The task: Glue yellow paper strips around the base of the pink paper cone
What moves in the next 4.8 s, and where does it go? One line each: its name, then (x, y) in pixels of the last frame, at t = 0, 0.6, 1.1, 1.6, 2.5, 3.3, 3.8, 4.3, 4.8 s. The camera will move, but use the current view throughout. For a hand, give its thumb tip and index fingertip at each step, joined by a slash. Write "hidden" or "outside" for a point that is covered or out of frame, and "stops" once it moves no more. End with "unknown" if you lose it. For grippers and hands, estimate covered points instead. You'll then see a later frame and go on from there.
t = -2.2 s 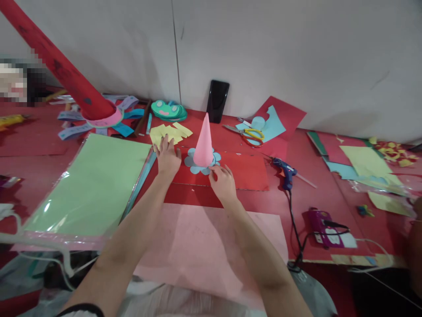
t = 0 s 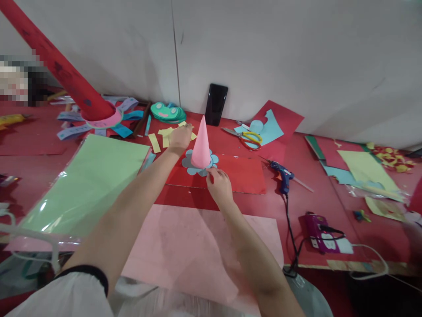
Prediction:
right hand: (209, 175)/(204, 171) (209, 175)/(204, 170) (223, 138)/(224, 134) (209, 120)/(217, 116) (212, 116)/(217, 117) (219, 161)/(218, 164) stops

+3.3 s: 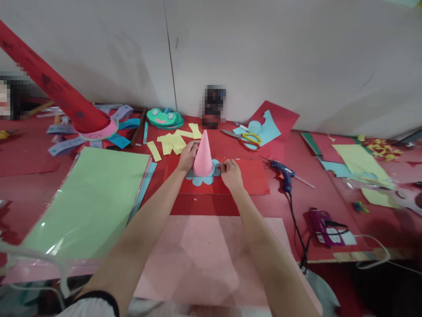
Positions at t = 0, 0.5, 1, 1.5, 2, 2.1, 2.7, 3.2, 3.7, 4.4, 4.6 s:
pair of yellow paper strips: hidden hidden hidden hidden (161, 130) (160, 114) (245, 167) (235, 172) (237, 167) (226, 166) (225, 166)
right hand: (222, 164)/(220, 167) (221, 165)/(220, 170) (221, 166)/(220, 170) (221, 166)/(220, 170) (221, 166)/(220, 170) (221, 165)/(220, 170) (243, 154)/(230, 163) (225, 165)/(226, 168) (227, 159)/(230, 165) (223, 162)/(228, 154) (224, 162)/(227, 156)

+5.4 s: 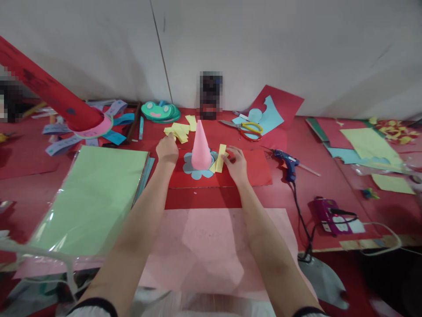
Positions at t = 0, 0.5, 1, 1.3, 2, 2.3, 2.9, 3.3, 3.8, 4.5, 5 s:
small stack of yellow paper strips: hidden hidden hidden (173, 133) (187, 86) (240, 156) (235, 155) (224, 157) stops
bunch of yellow paper strips: hidden hidden hidden hidden hidden hidden hidden hidden (176, 137) (164, 128) (176, 131)
left hand: (171, 141)/(174, 137) (175, 138)/(175, 129) (185, 140)/(186, 138) (176, 134)/(177, 132) (159, 99)/(160, 101) (218, 144)/(219, 144) (204, 139)/(200, 143) (168, 124)/(171, 129) (168, 132)/(168, 138) (160, 136)/(157, 125) (193, 144)/(192, 131)
right hand: (223, 154)/(224, 150) (223, 154)/(223, 151) (223, 154)/(223, 151) (224, 154)/(223, 151) (233, 148)/(228, 147) unknown

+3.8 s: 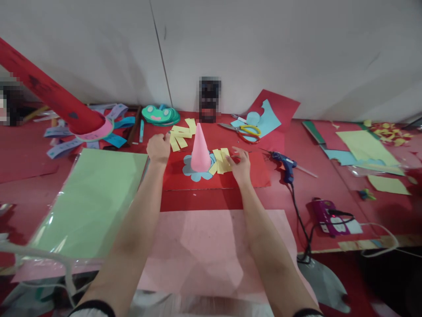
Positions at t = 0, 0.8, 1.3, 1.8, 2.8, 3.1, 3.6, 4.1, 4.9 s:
bunch of yellow paper strips: (175, 140) (164, 131) (176, 134) (176, 134) (176, 125) (187, 147) (169, 132) (186, 134) (228, 157)
left hand: (168, 135)/(168, 141) (161, 139)/(157, 128) (192, 146)/(191, 134) (193, 147)/(192, 136) (181, 132)/(173, 121) (189, 140)/(189, 141) (169, 128)/(168, 134) (188, 131)/(182, 137) (227, 158)/(221, 162)
right hand: (227, 154)/(231, 147) (227, 154)/(230, 149) (229, 153)/(229, 149) (231, 153)/(228, 151) (231, 153)/(228, 151) (231, 154)/(228, 151) (232, 155)/(228, 152) (235, 152)/(231, 150) (244, 152)/(229, 155)

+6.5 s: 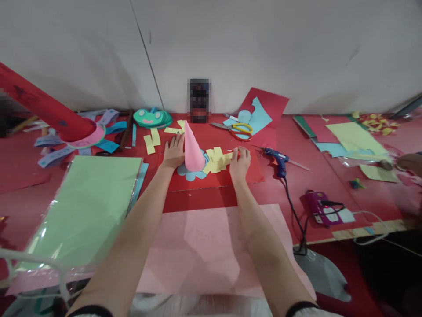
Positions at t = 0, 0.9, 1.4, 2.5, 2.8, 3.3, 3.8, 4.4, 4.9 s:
yellow paper strip: (173, 130) (167, 137) (168, 139) (167, 140) (166, 140) (160, 105) (228, 158) (243, 149) (246, 150)
left hand: (185, 149)/(183, 135) (182, 143)/(183, 140) (183, 145)/(184, 143) (181, 144)/(180, 141) (178, 142)/(178, 137) (147, 111)/(151, 108) (223, 163)/(226, 166) (230, 180)/(233, 183) (212, 167)/(217, 161)
right hand: (237, 148)/(233, 149) (238, 149)/(232, 150) (237, 149)/(231, 150) (236, 149)/(230, 151) (235, 150)/(230, 151) (239, 148)/(233, 149) (228, 147)/(220, 165) (236, 147)/(228, 154) (238, 148)/(230, 151)

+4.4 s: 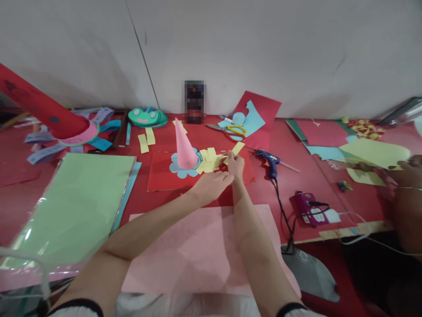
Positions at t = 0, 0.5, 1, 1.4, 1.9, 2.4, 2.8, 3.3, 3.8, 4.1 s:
yellow paper strip: (236, 151) (238, 151) (238, 152) (228, 153) (229, 156) (232, 161) (230, 155) stops
yellow paper strip: hidden hidden hidden hidden hidden (214, 168) (210, 158) (216, 159) (240, 157) (234, 158)
left hand: (222, 180)/(225, 184) (205, 168)/(211, 162) (205, 171)/(211, 166) (207, 172)/(206, 166) (208, 172)/(204, 170) (209, 173)/(205, 173) (208, 166)/(204, 171) (214, 170)/(208, 174) (210, 171)/(213, 171) (209, 171)/(211, 167)
right hand: (229, 148)/(222, 155) (231, 149)/(223, 152) (235, 149)/(226, 152) (219, 156)/(221, 156) (222, 154)/(234, 145) (229, 156)/(237, 148) (227, 151)/(220, 157) (218, 156)/(219, 154) (240, 151)/(243, 147) (228, 154)/(226, 151)

